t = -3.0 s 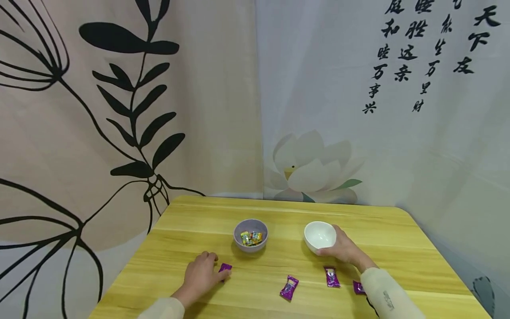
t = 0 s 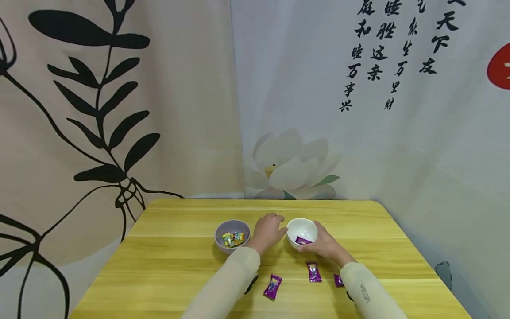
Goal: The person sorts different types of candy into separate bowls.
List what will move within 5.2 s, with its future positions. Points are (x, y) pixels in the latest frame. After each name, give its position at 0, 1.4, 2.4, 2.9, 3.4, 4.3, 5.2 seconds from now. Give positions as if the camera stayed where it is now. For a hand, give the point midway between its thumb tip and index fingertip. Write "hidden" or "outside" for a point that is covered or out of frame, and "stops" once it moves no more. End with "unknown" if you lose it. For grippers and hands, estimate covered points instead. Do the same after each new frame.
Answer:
purple wrapped candy: (273, 286) (273, 286) (268, 282) (270, 275) (278, 261) (295, 238) (304, 236)
left hand: (281, 224) (269, 287) (258, 285) (263, 278) (271, 263) (287, 241) (294, 233)

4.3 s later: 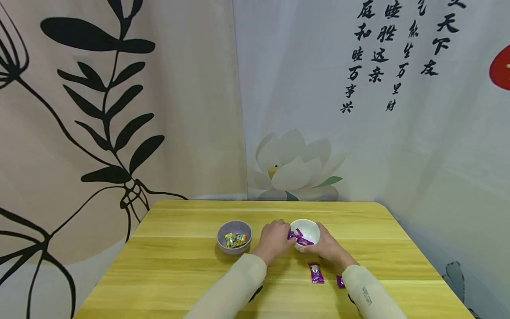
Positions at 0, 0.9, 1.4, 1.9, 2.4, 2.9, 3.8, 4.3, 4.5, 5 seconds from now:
left hand: (286, 237) (294, 230) (287, 233) (283, 236) (280, 246) (281, 257) (284, 272) (286, 273) (288, 273) (289, 269)

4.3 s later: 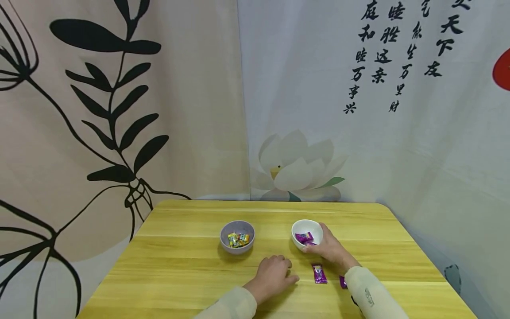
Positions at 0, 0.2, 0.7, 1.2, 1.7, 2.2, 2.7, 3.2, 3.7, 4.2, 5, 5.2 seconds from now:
purple wrapped candy: (343, 283) (343, 283) (343, 283) (343, 283) (343, 283) (343, 283) (343, 283) (348, 271) (330, 235) (323, 226) (304, 237) (304, 237)
left hand: (289, 273) (291, 272) (292, 268) (289, 247) (294, 232) (299, 233) stops
right hand: (305, 234) (305, 235) (305, 234) (308, 234) (319, 230) (333, 248) (342, 278) (340, 273) (323, 238) (318, 228) (326, 236) (327, 248)

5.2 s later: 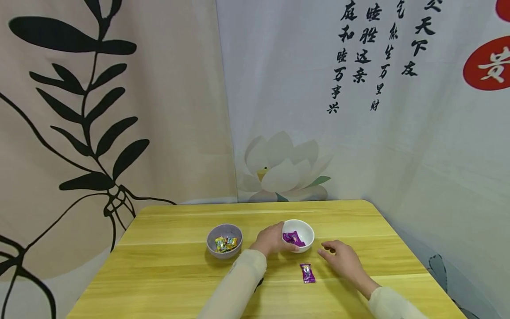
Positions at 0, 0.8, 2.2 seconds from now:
purple wrapped candy: (308, 273) (308, 269) (317, 258)
right hand: (315, 248) (303, 272) (311, 259)

